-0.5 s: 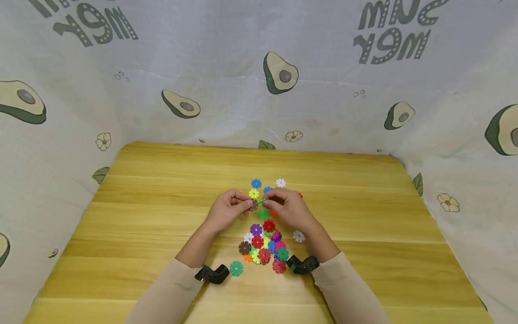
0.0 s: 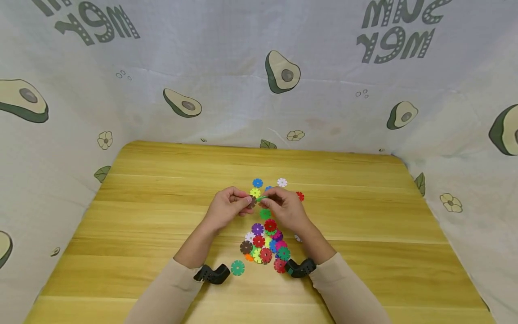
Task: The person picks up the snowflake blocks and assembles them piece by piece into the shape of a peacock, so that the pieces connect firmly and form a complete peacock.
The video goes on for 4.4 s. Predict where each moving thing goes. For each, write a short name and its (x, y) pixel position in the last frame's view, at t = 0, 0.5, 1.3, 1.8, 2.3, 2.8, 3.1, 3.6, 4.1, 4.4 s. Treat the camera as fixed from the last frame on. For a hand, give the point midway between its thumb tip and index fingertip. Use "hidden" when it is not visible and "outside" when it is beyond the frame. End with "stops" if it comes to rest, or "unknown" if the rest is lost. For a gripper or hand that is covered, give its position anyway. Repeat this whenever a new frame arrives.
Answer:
green snowflake block: (261, 199) (259, 200) (255, 192) (253, 193) stops
orange snowflake block: hidden hidden (276, 210) (265, 195) (263, 197) (255, 192) stops
green snowflake block: (265, 213) (265, 213) (265, 213) (265, 213) (265, 213) (263, 203) (261, 197) stops
right hand: (271, 201) (269, 202) (285, 212) (274, 198) (271, 200) (273, 208) (274, 198) stops

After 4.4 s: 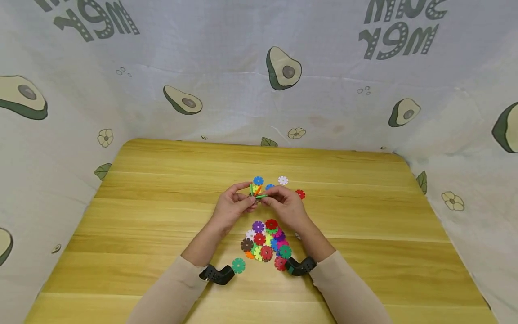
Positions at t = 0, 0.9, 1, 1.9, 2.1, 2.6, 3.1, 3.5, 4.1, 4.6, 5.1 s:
green snowflake block: (251, 189) (247, 191) (248, 193) (247, 195) (241, 192) (244, 195) (245, 195) (245, 195) (247, 196) (240, 191) (246, 194)
orange snowflake block: (259, 190) (253, 188) (254, 189) (252, 190) (246, 189) (246, 188) (248, 189) (248, 189) (248, 188) (243, 185) (249, 192)
green snowflake block: (261, 196) (259, 190) (260, 190) (258, 189) (257, 189) (254, 187) (256, 188) (256, 187) (257, 187) (251, 185) (257, 190)
red snowflake block: (300, 193) (272, 193) (269, 194) (267, 195) (259, 191) (260, 188) (262, 189) (262, 189) (263, 191) (257, 188) (264, 195)
red snowflake block: (271, 224) (271, 224) (271, 224) (271, 224) (272, 225) (268, 206) (269, 194) (268, 195) (265, 196) (257, 195) (263, 203)
green snowflake block: hidden hidden hidden hidden hidden (270, 216) (270, 216) (270, 216) (270, 216) (270, 213) (278, 187)
right hand: (272, 198) (282, 196) (278, 197) (272, 198) (274, 215) (276, 211) (278, 198) (276, 198) (274, 199) (276, 217) (288, 186)

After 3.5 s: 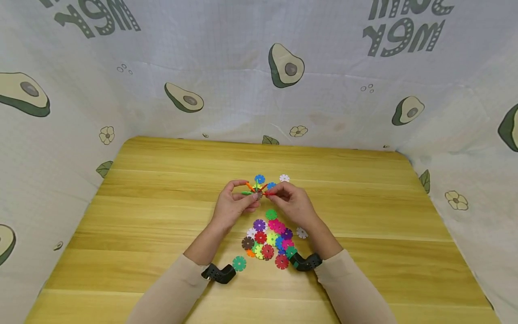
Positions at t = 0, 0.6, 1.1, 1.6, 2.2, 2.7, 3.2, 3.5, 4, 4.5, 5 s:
orange snowflake block: (249, 187) (250, 187) (245, 183) (251, 190) (258, 194) (257, 195) (257, 197) (256, 197) (247, 188) (244, 189) (251, 194)
green snowflake block: (257, 185) (259, 185) (253, 183) (258, 188) (266, 194) (265, 196) (264, 197) (261, 193) (255, 187) (252, 189) (259, 194)
red snowflake block: (264, 187) (264, 190) (258, 187) (265, 194) (269, 202) (268, 203) (268, 204) (265, 199) (260, 191) (259, 191) (266, 196)
red snowflake block: (270, 193) (267, 195) (259, 194) (265, 202) (266, 208) (266, 209) (265, 211) (264, 212) (259, 199) (261, 198) (268, 202)
green snowflake block: (271, 214) (271, 214) (271, 212) (280, 186) (271, 187) (271, 189) (268, 191) (265, 191) (257, 180) (253, 180) (260, 185)
purple snowflake block: (259, 225) (259, 225) (259, 225) (259, 225) (259, 225) (259, 225) (259, 225) (259, 225) (259, 226) (270, 208) (277, 190)
left hand: (261, 189) (262, 189) (256, 185) (264, 190) (269, 193) (269, 194) (270, 195) (269, 195) (259, 186) (262, 191) (269, 195)
right hand: (277, 197) (276, 198) (277, 216) (290, 185) (283, 185) (282, 187) (280, 188) (277, 188) (265, 220) (277, 210) (288, 190)

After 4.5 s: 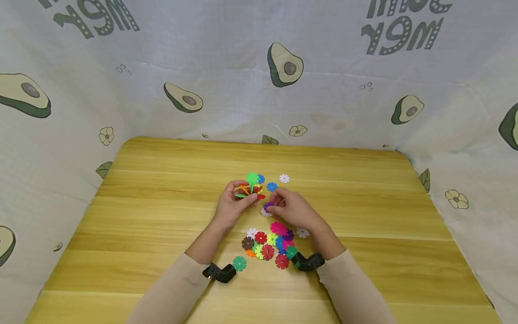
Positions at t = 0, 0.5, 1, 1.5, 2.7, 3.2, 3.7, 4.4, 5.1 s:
orange snowflake block: (244, 189) (251, 194) (250, 193) (249, 193) (245, 191) (244, 191) (245, 192) (239, 186) (253, 193)
green snowflake block: (253, 179) (260, 185) (257, 183) (257, 184) (249, 181) (248, 181) (250, 182) (248, 175) (266, 188)
purple snowflake block: (270, 207) (277, 189) (273, 188) (269, 190) (263, 181) (262, 181) (264, 184) (260, 179) (273, 199)
white snowflake block: (266, 212) (272, 208) (272, 208) (272, 208) (274, 190) (273, 190) (271, 192) (266, 192) (270, 210)
pink snowflake block: (276, 228) (276, 228) (276, 228) (276, 228) (276, 228) (276, 228) (276, 228) (276, 226) (289, 186)
right hand: (277, 209) (287, 189) (286, 187) (281, 190) (284, 190) (283, 189) (282, 192) (284, 231) (295, 190)

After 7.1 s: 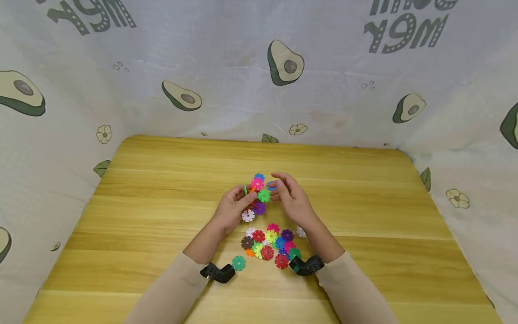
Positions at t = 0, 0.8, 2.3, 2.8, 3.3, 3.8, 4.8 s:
green snowflake block: (244, 190) (239, 184) (261, 203) (246, 192) (232, 181) (232, 183) (240, 186)
orange snowflake block: (251, 191) (247, 187) (267, 209) (248, 188) (239, 181) (239, 182) (248, 188)
green snowflake block: (264, 195) (258, 193) (270, 219) (258, 197) (250, 183) (252, 182) (260, 191)
purple snowflake block: (259, 208) (253, 205) (257, 226) (251, 208) (246, 197) (252, 194) (258, 205)
white snowflake block: (248, 215) (242, 212) hidden (240, 212) (237, 205) (244, 206) (247, 214)
pink snowflake block: (257, 184) (252, 180) (273, 207) (256, 184) (243, 174) (241, 173) (252, 181)
red snowflake block: (258, 236) (269, 215) (265, 195) (244, 176) (231, 171) (227, 175) (238, 178)
brown snowflake block: (247, 242) (247, 242) (247, 242) (247, 242) (247, 242) (251, 234) (272, 188)
left hand: (266, 191) (256, 185) (277, 203) (255, 184) (250, 179) (251, 183) (261, 189)
right hand: (280, 182) (271, 222) (275, 193) (278, 188) (258, 236) (261, 236) (284, 191)

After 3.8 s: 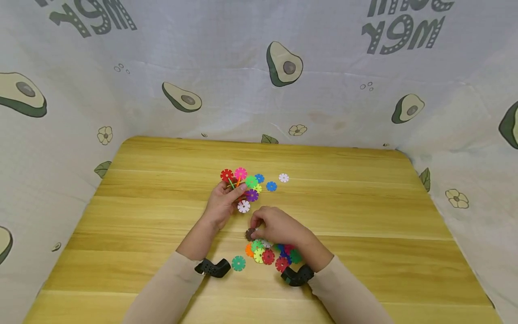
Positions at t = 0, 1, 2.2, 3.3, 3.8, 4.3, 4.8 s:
green snowflake block: (231, 184) (240, 186) (241, 191) (232, 182) (232, 186) (232, 189) (230, 191)
orange snowflake block: (239, 183) (248, 188) (249, 192) (240, 183) (239, 185) (240, 188) (238, 192)
red snowflake block: (241, 200) (245, 205) (247, 209) hidden hidden hidden hidden
green snowflake block: (252, 182) (260, 191) (261, 194) (251, 185) (253, 187) (253, 189) (251, 193)
purple snowflake block: (252, 194) (257, 205) (258, 208) (251, 197) (252, 200) (251, 204) (247, 207)
white snowflake block: (244, 206) (246, 214) (248, 217) (242, 207) (244, 209) (242, 213) (238, 215)
pink snowflake block: (240, 174) (252, 181) (254, 184) (243, 174) (243, 177) (244, 180) (243, 184)
red snowflake block: (227, 176) (238, 178) (240, 182) (229, 174) (229, 177) stops
brown snowflake block: (251, 234) (272, 188) (271, 191) (259, 181) (261, 183) (261, 185) (259, 189)
white snowflake block: (252, 234) (252, 234) (252, 234) (263, 218) (267, 193) (263, 193) (259, 197)
left hand: (251, 183) (260, 189) (262, 195) (254, 185) (257, 189) (258, 188) (256, 192)
right hand: (260, 236) (283, 191) (280, 194) (269, 222) (274, 197) (271, 197) (266, 201)

